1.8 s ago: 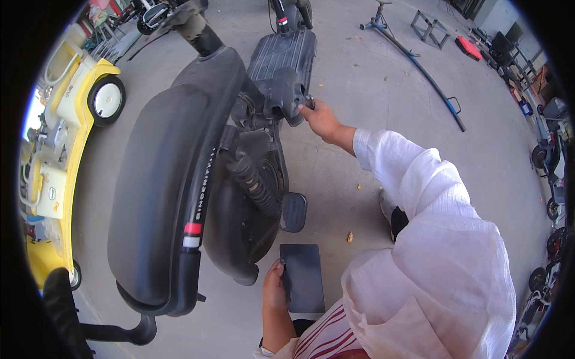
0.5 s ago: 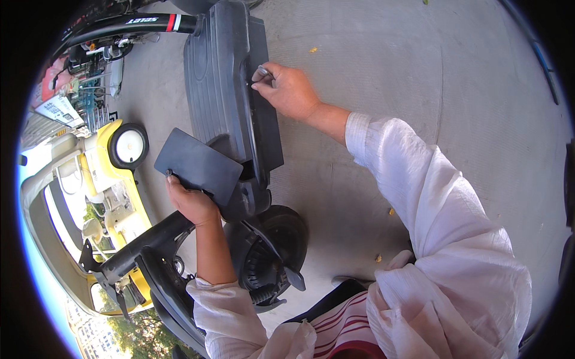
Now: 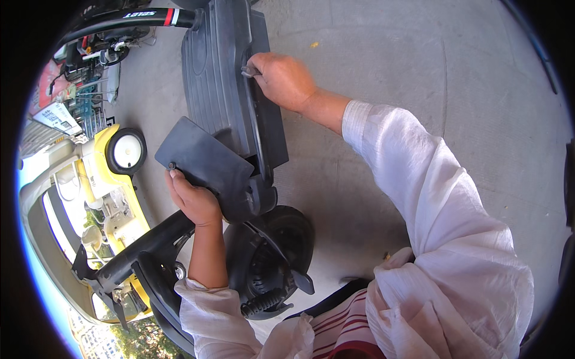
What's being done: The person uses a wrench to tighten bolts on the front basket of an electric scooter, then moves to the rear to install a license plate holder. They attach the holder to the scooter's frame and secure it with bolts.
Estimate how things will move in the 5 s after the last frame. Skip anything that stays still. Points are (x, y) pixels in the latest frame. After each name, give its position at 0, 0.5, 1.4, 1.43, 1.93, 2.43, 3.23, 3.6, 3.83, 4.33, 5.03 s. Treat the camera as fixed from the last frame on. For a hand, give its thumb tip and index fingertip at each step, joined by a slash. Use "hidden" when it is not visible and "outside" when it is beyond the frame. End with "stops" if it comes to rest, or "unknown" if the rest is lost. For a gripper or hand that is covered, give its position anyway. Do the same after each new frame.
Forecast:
silver open-end wrench: (250, 71) (250, 77) (248, 80) (247, 75) (253, 97) (265, 83) (274, 102) (274, 101) (274, 97) (277, 106) (277, 97)
right hand: (255, 72)/(255, 68) (257, 72)/(256, 69) (255, 84)/(252, 83) (255, 79)/(252, 78) (257, 90)/(252, 87) (260, 90)/(261, 86) (258, 96)/(259, 96) (255, 90)/(257, 93) (254, 84)/(256, 88) (250, 79)/(254, 87) (250, 74)/(258, 89)

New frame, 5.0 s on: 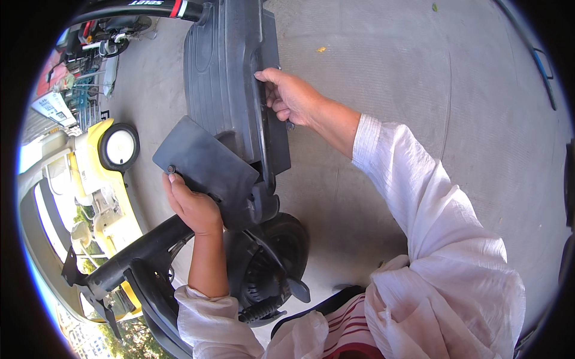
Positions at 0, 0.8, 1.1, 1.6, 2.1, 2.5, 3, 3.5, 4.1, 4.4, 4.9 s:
silver open-end wrench: (285, 101) (276, 60) (276, 62) (275, 68) (274, 84) (271, 75) (283, 80) (288, 116) (288, 119) (290, 126) (286, 117)
left hand: (173, 175)/(179, 163) (170, 176)/(170, 167) (170, 177)/(169, 167) (169, 180)/(165, 171) stops
right hand: (258, 74)/(265, 91) (265, 72)/(268, 70) (264, 70)/(266, 67) (265, 76)/(267, 75) (266, 87)/(267, 84) (265, 84)/(266, 80) (265, 90)/(266, 93) (263, 94)/(272, 101) (263, 99)/(267, 103) (267, 107)/(269, 108) (258, 85)/(264, 103)

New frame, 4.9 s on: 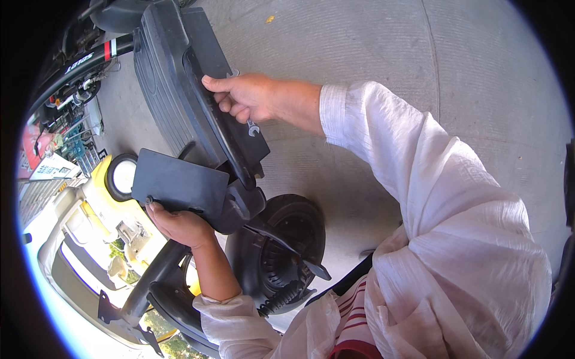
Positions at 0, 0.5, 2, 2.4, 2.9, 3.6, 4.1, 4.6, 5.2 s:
silver open-end wrench: (245, 105) (236, 92) (247, 112) (250, 114) (229, 82) (227, 101) (225, 94) (234, 117) (242, 135)
right hand: (205, 86)/(217, 100) (187, 77)/(208, 97) (211, 103)/(219, 107) (221, 107)/(224, 108) (217, 94)/(216, 93) (223, 112)/(222, 105) (222, 107)/(223, 101) (230, 125)/(231, 118) (238, 138)/(239, 132)

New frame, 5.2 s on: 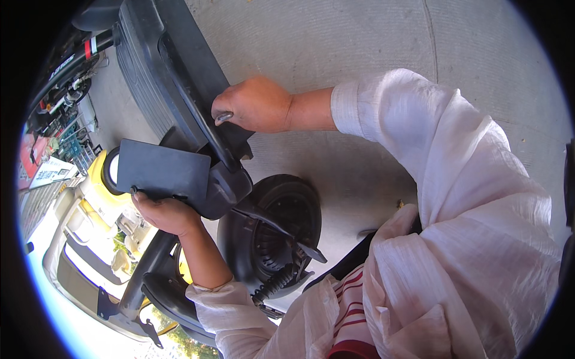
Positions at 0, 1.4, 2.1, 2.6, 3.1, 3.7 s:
silver open-end wrench: (225, 117) (213, 70) (225, 127) (229, 138) (237, 149) (252, 109)
left hand: (143, 195)/(137, 187) (140, 196)/(137, 187) (142, 187)/(141, 178) (142, 188)/(139, 179) (140, 189)/(141, 174) (139, 190)/(138, 181)
right hand: (220, 120)/(221, 114) (202, 88)/(205, 91) (229, 121)/(225, 117) (234, 126)/(227, 123) (243, 138)/(239, 135) (220, 118)/(222, 120)

